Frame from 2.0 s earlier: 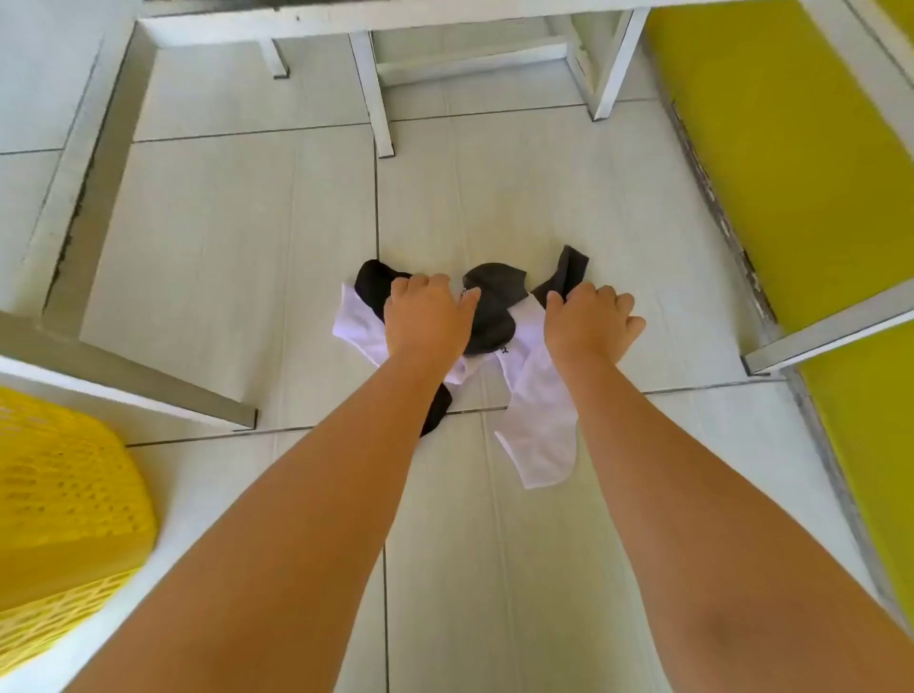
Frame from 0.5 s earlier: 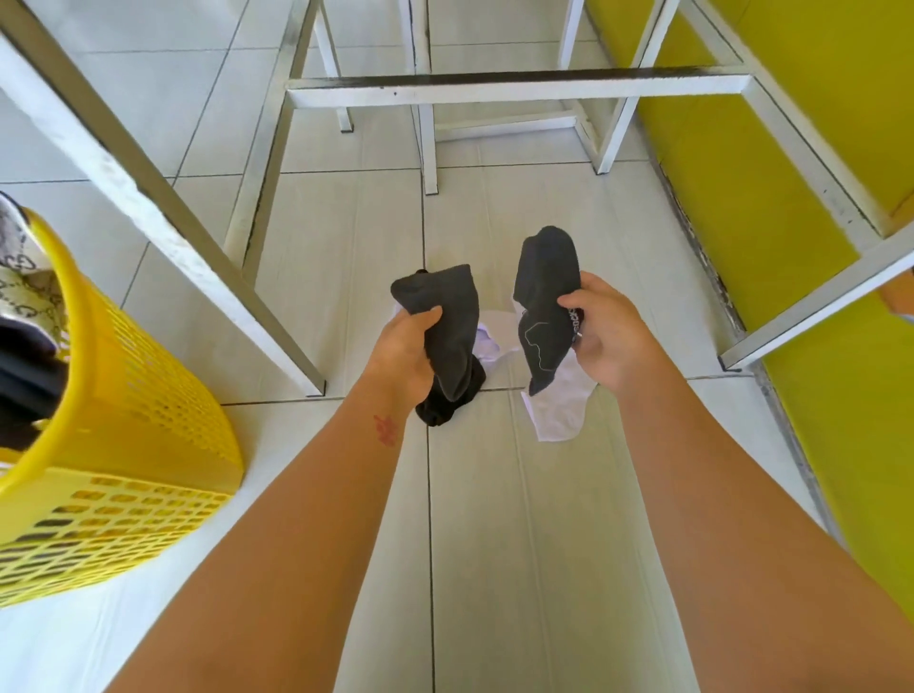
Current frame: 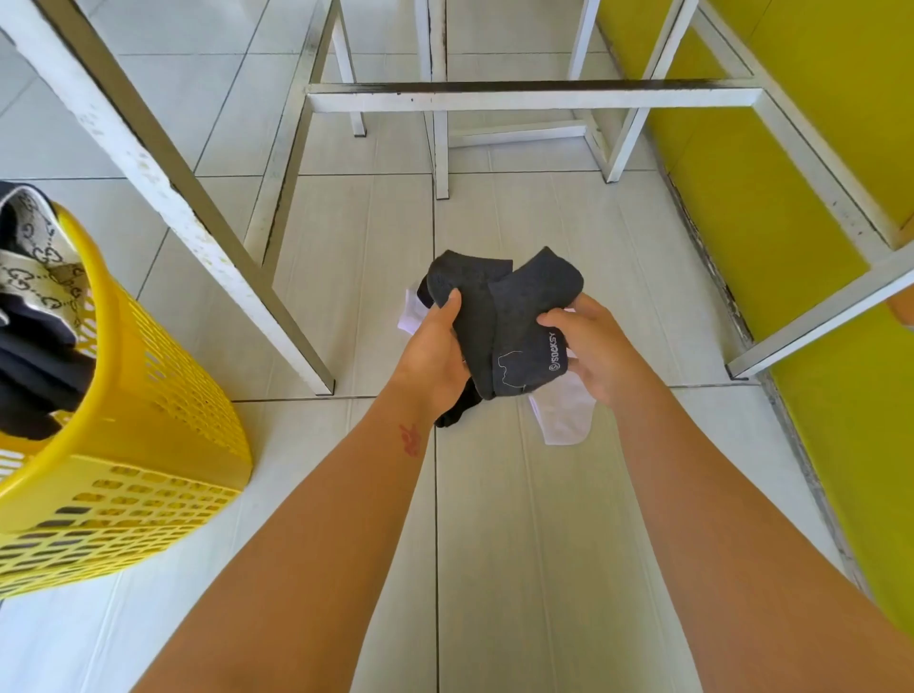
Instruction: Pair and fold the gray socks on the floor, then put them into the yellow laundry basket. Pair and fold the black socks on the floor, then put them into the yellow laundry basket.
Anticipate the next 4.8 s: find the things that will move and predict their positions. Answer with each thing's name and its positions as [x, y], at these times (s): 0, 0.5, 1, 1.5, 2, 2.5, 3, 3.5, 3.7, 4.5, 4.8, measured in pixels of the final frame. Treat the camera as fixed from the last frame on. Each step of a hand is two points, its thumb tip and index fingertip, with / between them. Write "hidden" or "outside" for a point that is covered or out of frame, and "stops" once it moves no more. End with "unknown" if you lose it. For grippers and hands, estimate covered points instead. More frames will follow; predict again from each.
gray sock: [473, 307] [467, 314] [477, 320] [432, 286] [323, 246] outside hidden hidden hidden hidden hidden
gray sock: [531, 323] [543, 313] [499, 320] [468, 328] [374, 305] outside [32, 450] [135, 456] [116, 478] [114, 429] [114, 429]
left hand: [460, 298]/[485, 292] [449, 297]/[465, 288] [465, 290]/[498, 287] [445, 295]/[454, 290] [361, 277]/[368, 294] outside outside/[5, 422] [100, 446]/[124, 438] [124, 430]/[122, 402] [334, 385]/[321, 341] [439, 396]/[417, 372]
right hand: [541, 318]/[535, 297] [544, 277]/[552, 275] [498, 309]/[477, 294] [480, 304]/[503, 270] [384, 253]/[391, 257] [66, 278]/[70, 288] [21, 347]/[75, 272] [49, 345]/[78, 274] [43, 342]/[75, 275] [392, 357]/[407, 334] [487, 360]/[493, 342]

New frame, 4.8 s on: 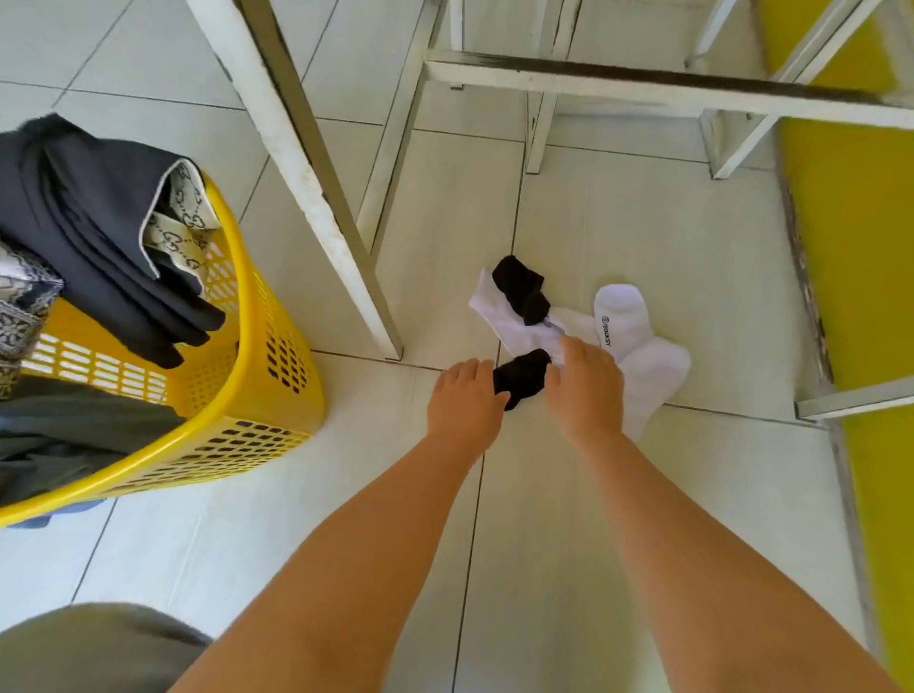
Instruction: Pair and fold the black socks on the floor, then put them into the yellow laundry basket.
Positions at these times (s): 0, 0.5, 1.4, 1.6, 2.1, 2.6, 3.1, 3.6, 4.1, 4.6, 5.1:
black sock: [520, 376] [518, 375] [485, 330] [495, 344] [507, 376] [465, 356] [139, 352] [208, 404] [244, 400] [213, 393] [213, 393]
black sock: [521, 289] [521, 288] [501, 329] [507, 335] [521, 366] [481, 340] [169, 323] [224, 383] [261, 382] [229, 377] [229, 377]
left hand: [506, 390]/[487, 361] [507, 370]/[493, 364] [475, 309]/[486, 326] [496, 334]/[481, 329] [513, 344]/[487, 334] [463, 316]/[472, 327] [142, 286]/[167, 324] [201, 380]/[187, 395] [233, 365]/[229, 364] [214, 349]/[219, 334] [438, 369]/[429, 337]
right hand: [556, 363]/[564, 346] [528, 330]/[525, 307] [515, 362]/[502, 342] [525, 338]/[518, 334] [516, 334]/[522, 324] [473, 289]/[486, 301] [230, 265]/[239, 244] [204, 334]/[218, 267] [219, 327]/[220, 267] [198, 329]/[214, 264] [503, 367]/[522, 324]

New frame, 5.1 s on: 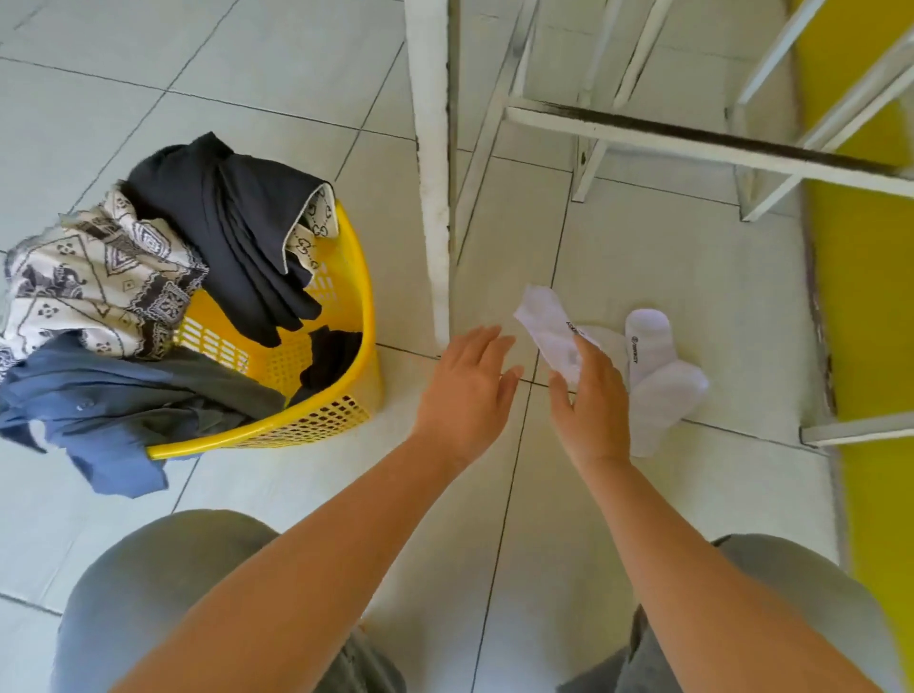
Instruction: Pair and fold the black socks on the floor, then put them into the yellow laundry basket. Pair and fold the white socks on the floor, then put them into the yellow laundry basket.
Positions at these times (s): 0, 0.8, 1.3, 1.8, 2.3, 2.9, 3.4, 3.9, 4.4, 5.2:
white sock: [554, 333] [559, 333] [575, 353] [554, 363] [581, 338] [591, 338] [597, 372] [575, 347] [398, 341] [294, 366]
white sock: [606, 344] [610, 351] [632, 349] [636, 371] [645, 378] [596, 375] [608, 377] [584, 350] [413, 343] [304, 364]
left hand: [511, 368]/[503, 341] [548, 334]/[518, 329] [561, 331]/[562, 335] [550, 347]/[547, 341] [578, 324]/[580, 315] [585, 338]/[614, 331] [588, 337]/[613, 344] [574, 326]/[547, 345] [387, 279]/[375, 313] [302, 326]/[302, 325]
right hand: [558, 372]/[577, 337] [618, 372]/[625, 375] [658, 344]/[657, 359] [654, 363]/[648, 353] [670, 346]/[667, 348] [631, 357]/[621, 352] [649, 332]/[656, 326] [609, 297]/[616, 279] [456, 274]/[449, 268] [325, 321]/[349, 268]

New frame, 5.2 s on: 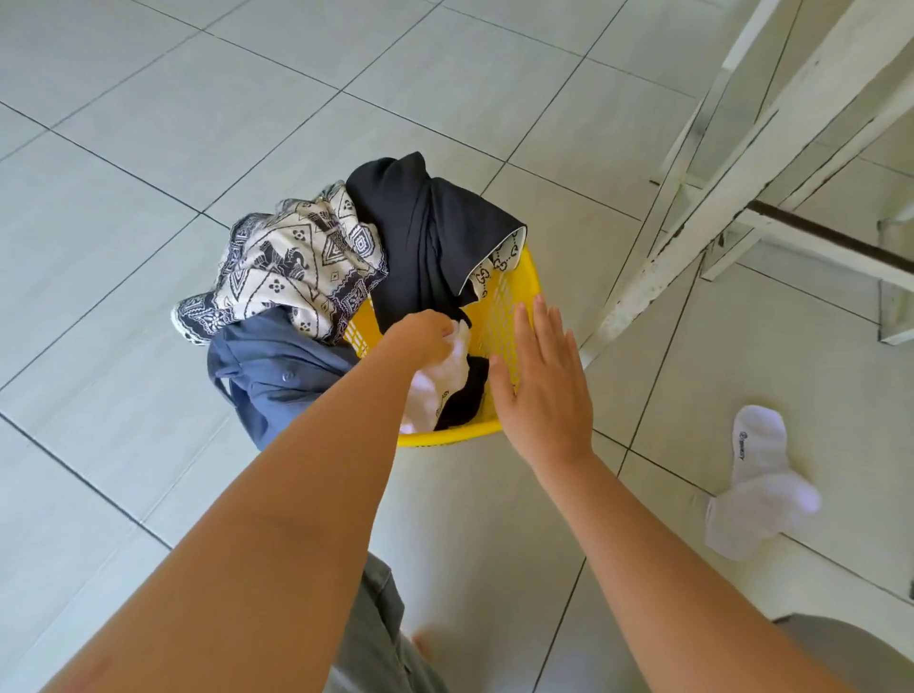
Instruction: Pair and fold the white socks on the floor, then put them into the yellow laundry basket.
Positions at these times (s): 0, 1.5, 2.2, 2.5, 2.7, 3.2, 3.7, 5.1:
white sock: [431, 379] [455, 381] stops
white sock: [440, 379] [458, 382] stops
white sock: [758, 513] [758, 513] [799, 507] [851, 525] [846, 522] [807, 494] [761, 470] [779, 485]
white sock: [760, 442] [760, 442] [760, 442] [759, 460] [755, 458] [709, 446] [661, 462] [703, 420]
left hand: [443, 342]/[445, 341] [692, 470]/[687, 446] [731, 469]/[715, 458] [757, 498]/[726, 477] [745, 488]/[734, 478] [709, 466]/[708, 419] [715, 430]/[709, 412] [709, 403]/[708, 414]
right hand: [499, 354]/[524, 307] [720, 478]/[745, 463] [776, 539]/[778, 536] [877, 554]/[863, 552] [877, 523]/[865, 545] [816, 492]/[812, 495] [785, 455]/[783, 452] [797, 465]/[808, 484]

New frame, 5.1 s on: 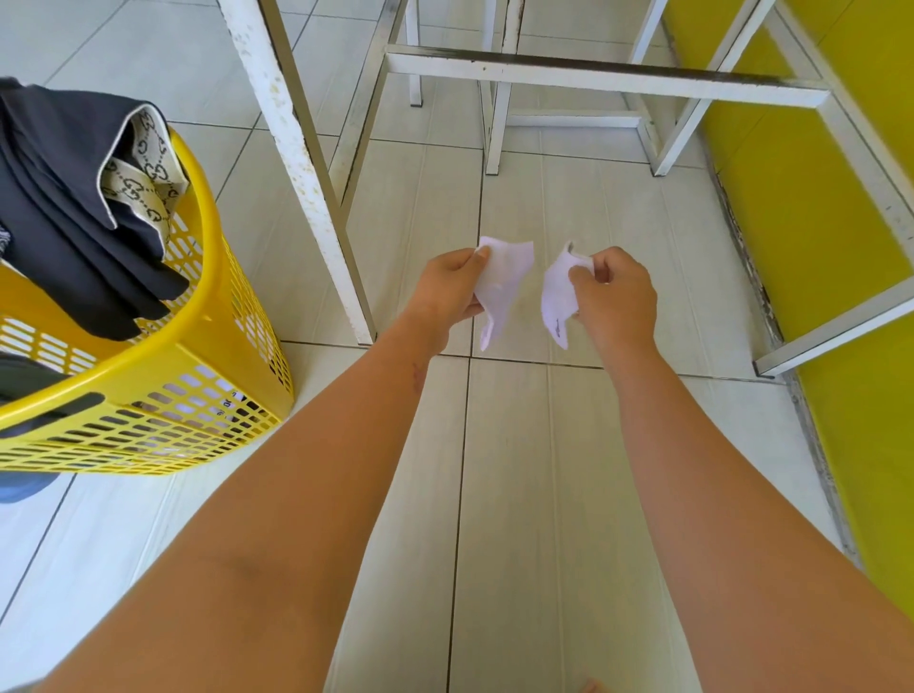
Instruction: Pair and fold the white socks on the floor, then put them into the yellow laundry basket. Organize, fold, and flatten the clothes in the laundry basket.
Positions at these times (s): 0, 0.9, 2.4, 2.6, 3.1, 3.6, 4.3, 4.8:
white sock: [563, 294] [525, 305] outside outside [165, 354] [183, 368] [74, 348] [74, 348]
white sock: [501, 283] [506, 306] outside outside [158, 364] [175, 379] [67, 359] [67, 359]
black garment with patterned lining: [86, 200] [86, 200] [86, 200] [86, 200] [86, 200] [86, 200] [97, 164] [126, 205]
left hand: [483, 253]/[495, 269] [495, 265]/[509, 271] outside outside [157, 326]/[190, 295] [183, 332]/[193, 300] outside [64, 141]/outside
right hand: [583, 274]/[592, 284] [546, 275]/[544, 245] [98, 132]/[140, 126] [99, 278]/[156, 203] [127, 274]/[160, 212] [127, 271]/[160, 213] [91, 250]/[148, 187] [104, 221]/[166, 152]

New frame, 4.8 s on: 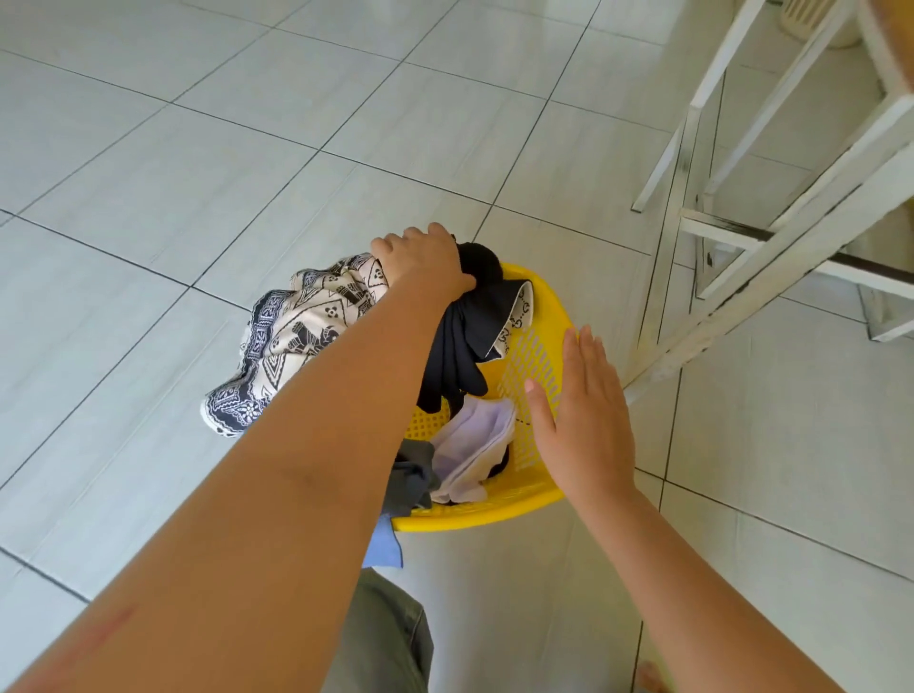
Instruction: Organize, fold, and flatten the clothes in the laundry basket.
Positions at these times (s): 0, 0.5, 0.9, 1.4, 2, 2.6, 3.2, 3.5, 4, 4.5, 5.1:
black garment with patterned lining: [471, 314] [483, 291] [507, 333] [488, 429] [449, 443] stops
black-and-white patterned garment: [300, 336] [300, 336] [300, 336] [300, 336] [300, 336] [345, 319] [376, 288] [423, 288] [463, 307] [446, 262] [510, 356]
left hand: [470, 279]/[428, 245] [462, 244]/[459, 197] [524, 266]/[511, 226] [480, 419]/[479, 353] [453, 359]/[439, 300] [345, 333]/[317, 294] [369, 245]/[352, 211] [422, 241]/[399, 200] [464, 356]/[428, 272] [384, 276]/[386, 244] [523, 332]/[518, 329]
right hand: [532, 380]/[574, 331] [465, 312]/[521, 189] [509, 308]/[529, 234] [497, 419]/[502, 343] [466, 352]/[478, 280] [364, 350]/[358, 262] [403, 292]/[407, 247] [463, 292]/[464, 219] [488, 322]/[492, 252] [471, 279]/[486, 208] [522, 304]/[539, 241]

